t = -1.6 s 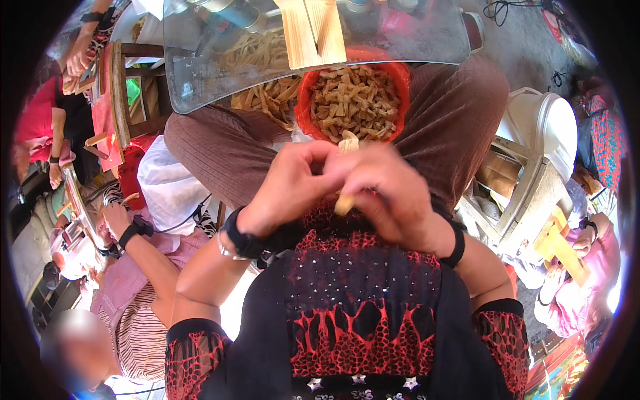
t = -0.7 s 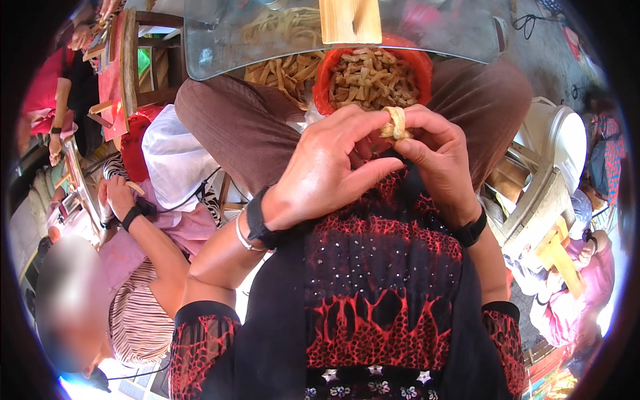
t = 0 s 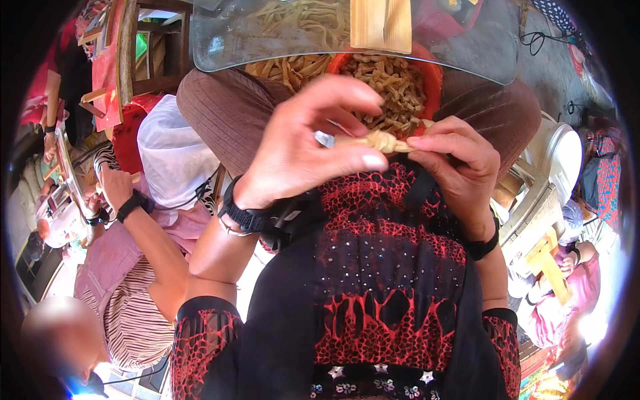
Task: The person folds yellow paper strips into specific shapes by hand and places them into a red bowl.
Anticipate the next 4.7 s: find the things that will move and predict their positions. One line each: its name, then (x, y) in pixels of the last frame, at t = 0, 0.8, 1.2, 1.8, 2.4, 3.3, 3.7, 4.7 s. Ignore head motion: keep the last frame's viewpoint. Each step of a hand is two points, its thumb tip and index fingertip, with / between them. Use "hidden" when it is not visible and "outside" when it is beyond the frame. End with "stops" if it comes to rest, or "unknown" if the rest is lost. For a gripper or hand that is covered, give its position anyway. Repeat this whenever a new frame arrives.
yellow paper strip: (385, 142) (385, 10) (490, 47) (435, 169) (420, 169) (420, 131) (404, 145) (385, 17)
left hand: (381, 156)/(383, 115) outside (338, 28)/(372, 44) (408, 171)/(408, 157) (401, 173)/(411, 167) (418, 142)/(409, 139) (370, 136)/(370, 152) (344, 1)/(353, 6)
right hand: (413, 151)/(415, 139) (421, 17)/(420, 7) (493, 27)/(487, 21) (438, 163)/(436, 151) (424, 173)/(429, 156) (432, 138)/(418, 126) (435, 151)/(431, 137) (423, 29)/(423, 15)

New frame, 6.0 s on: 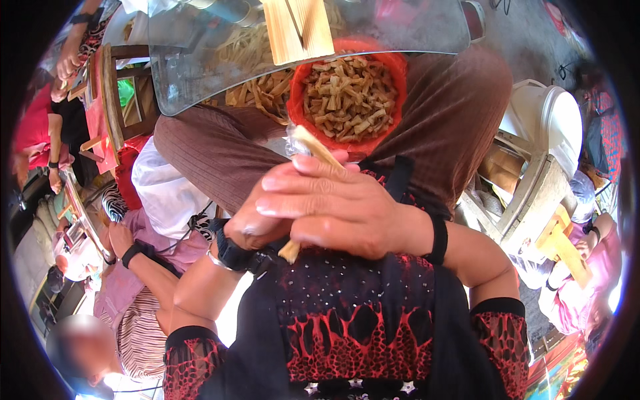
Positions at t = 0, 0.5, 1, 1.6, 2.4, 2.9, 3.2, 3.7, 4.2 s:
yellow paper strip: (318, 155) (301, 148) (339, 181) (345, 141) (352, 148) (345, 147) (357, 134) (325, 147) (306, 155)
left hand: (313, 166)/(339, 154) (322, 172)/(332, 164) (313, 155)/(319, 144) (328, 146)/(311, 130) (334, 143)/(323, 140) (333, 152)/(320, 147) (351, 164)/(350, 141) (297, 155)/(294, 146) (317, 177)/(305, 162)
right hand: (305, 233)/(301, 220) (303, 224)/(300, 212) (337, 174)/(338, 170) (364, 141)/(369, 100) (356, 126)/(356, 133) (355, 161)/(350, 145) (358, 150)/(366, 127) (381, 144)/(372, 136) (362, 147)/(354, 142)

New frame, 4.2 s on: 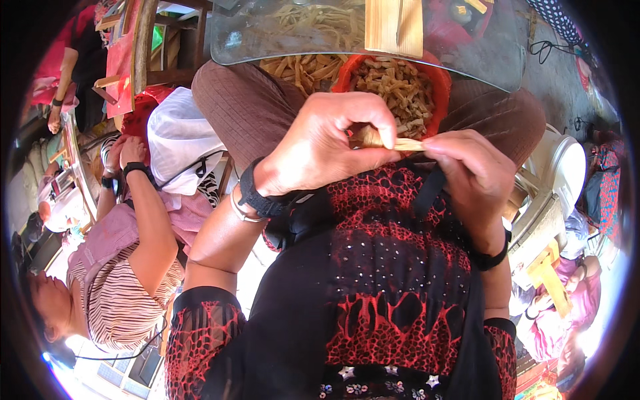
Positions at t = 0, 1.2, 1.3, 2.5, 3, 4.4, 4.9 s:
yellow paper strip: (385, 141) (401, 24) (402, 21) hidden hidden hidden hidden
long yellow paper strip: hidden hidden hidden hidden hidden (422, 120) (427, 139)
left hand: (389, 165)/(386, 147) (361, 3)/(379, 19) outside/(379, 16) (383, 124)/(399, 94) (373, 83)/(378, 81) (312, 80)/(312, 75) (278, 69)/(277, 69)
right hand: (437, 148)/(435, 142) (436, 39)/(429, 37) (435, 32)/(429, 31) (517, 86)/(516, 71) (508, 120)/(506, 107) (478, 182)/(482, 188) (465, 173)/(471, 179)

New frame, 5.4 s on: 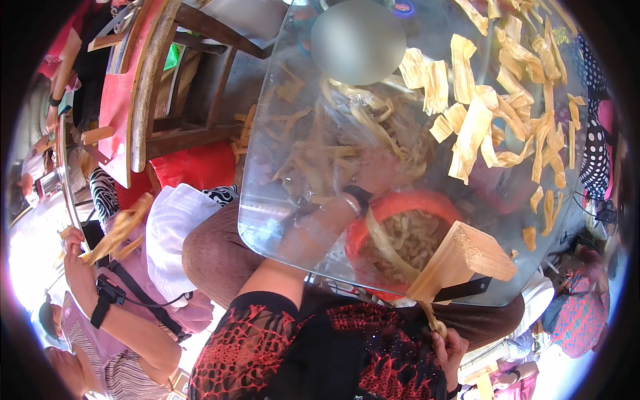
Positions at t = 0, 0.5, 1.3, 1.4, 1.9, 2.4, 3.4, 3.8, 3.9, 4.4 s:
long yellow paper strip: (425, 305) (422, 300) (423, 312) (422, 307) (423, 303) (395, 334) (386, 361) (371, 367) (378, 367) (396, 378)
bunch of long yellow strips: (370, 135) (372, 139) (349, 140) (353, 135) (357, 159) (369, 222) stops
left hand: (389, 171)/(391, 160) (329, 131)/(329, 133) (403, 162)/(402, 155) (411, 160)/(407, 155) (398, 183)/(398, 175) (386, 330)/(391, 326) (365, 347)/(378, 349) (386, 362)/(392, 352) (389, 363)/(396, 353) (375, 372)/(380, 373)
right hand: (434, 335)/(438, 338) (434, 335)/(436, 335) (430, 338)/(434, 334) (433, 336)/(438, 329) (442, 334)/(443, 321) (406, 348)/(408, 339) (399, 367)/(402, 361) (367, 375)/(367, 382) (370, 377)/(370, 386) (413, 381)/(402, 376)

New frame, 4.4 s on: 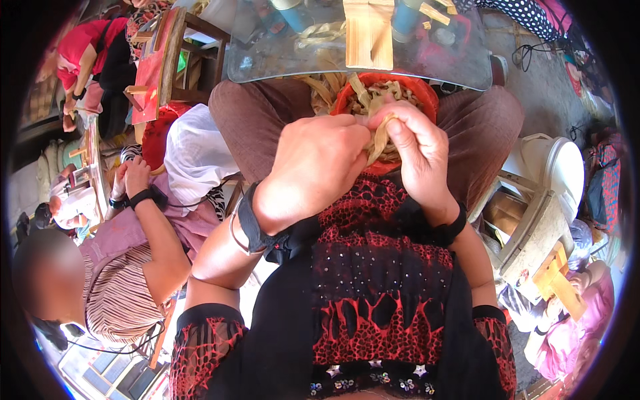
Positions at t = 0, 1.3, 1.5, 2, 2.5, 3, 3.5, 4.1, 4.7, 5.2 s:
long yellow paper strip: (380, 138) (407, 140) (405, 131) (398, 153) (390, 125) (369, 134) (373, 139) (378, 138) (384, 119) (371, 40)
left hand: (356, 147)/(359, 140) (386, 150)/(392, 142) (380, 145)/(382, 138) (379, 147)/(383, 136) (383, 129)/(382, 111) (337, 132)/(339, 119) (382, 141)/(384, 127) (350, 150)/(349, 139) (376, 132)/(376, 120) (345, 31)/(349, 35)
right hand: (394, 121)/(378, 120) (428, 127)/(423, 123) (413, 115)/(411, 109) (403, 163)/(404, 147) (400, 138)/(386, 118) (406, 142)/(402, 131) (395, 140)/(388, 131) (401, 137)/(398, 130) (396, 131)/(394, 117) (398, 47)/(397, 38)

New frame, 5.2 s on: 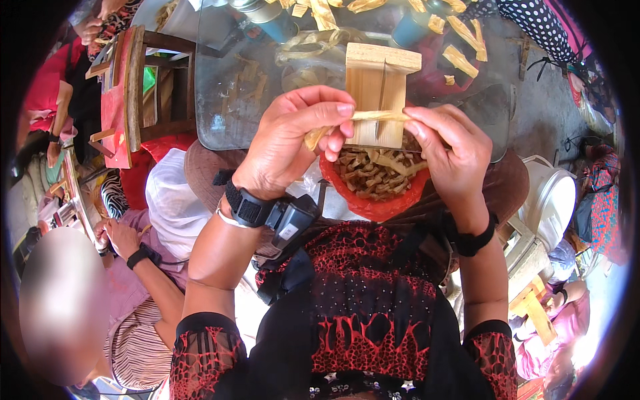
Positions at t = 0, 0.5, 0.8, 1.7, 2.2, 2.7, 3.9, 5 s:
long yellow paper strip: (378, 116) (472, 146) (482, 197) (394, 279) (379, 256) (367, 257) (378, 233) (511, 170)
left hand: (345, 106)/(350, 105) (347, 130)/(367, 132) (375, 186)/(385, 179) (367, 261)/(380, 262) (359, 255)/(362, 245) (378, 275)/(385, 254) (364, 229)/(363, 225) (367, 170)/(372, 159)
right hand: (411, 124)/(413, 113) (484, 110)/(480, 100) (497, 202)/(496, 172) (413, 283)/(397, 277) (394, 263)/(386, 247) (394, 259)/(389, 259) (392, 233)/(392, 219) (542, 170)/(539, 146)

